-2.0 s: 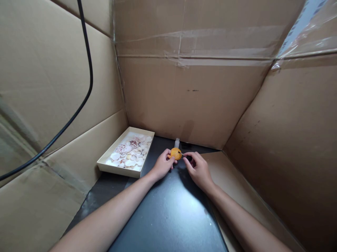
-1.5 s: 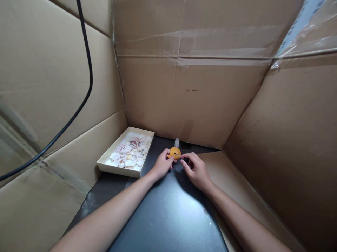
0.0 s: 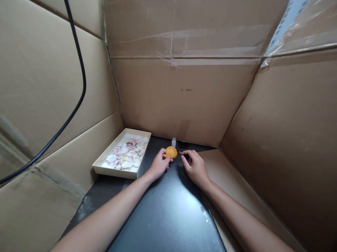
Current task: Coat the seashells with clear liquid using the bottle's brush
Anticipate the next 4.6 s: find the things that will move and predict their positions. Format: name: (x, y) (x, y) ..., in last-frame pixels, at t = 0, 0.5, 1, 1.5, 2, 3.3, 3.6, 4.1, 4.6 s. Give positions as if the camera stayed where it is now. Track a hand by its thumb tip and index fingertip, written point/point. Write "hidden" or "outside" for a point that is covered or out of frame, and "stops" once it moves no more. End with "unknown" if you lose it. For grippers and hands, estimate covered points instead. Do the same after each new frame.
small bottle-cap brush: (183, 155) (182, 155) (177, 158) (182, 154) (177, 158) stops

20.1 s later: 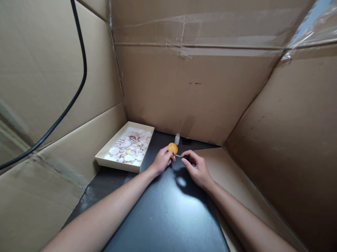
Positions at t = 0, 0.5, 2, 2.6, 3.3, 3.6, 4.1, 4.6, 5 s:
small bottle-cap brush: (181, 157) (185, 149) (182, 154) (184, 152) (182, 156) (182, 155) (181, 158) (180, 157) (183, 154)
left hand: (173, 153)/(174, 154) (171, 150)/(173, 153) (169, 148)/(178, 151) (169, 148)/(180, 150) (169, 149)/(179, 150) (169, 149)/(180, 150) (169, 149)/(180, 152) (169, 149)/(181, 153) (168, 149)/(180, 156)
right hand: (183, 158)/(181, 158) (185, 154)/(183, 151) (182, 157)/(179, 155) (184, 156)/(182, 153) (184, 157)/(181, 156) stops

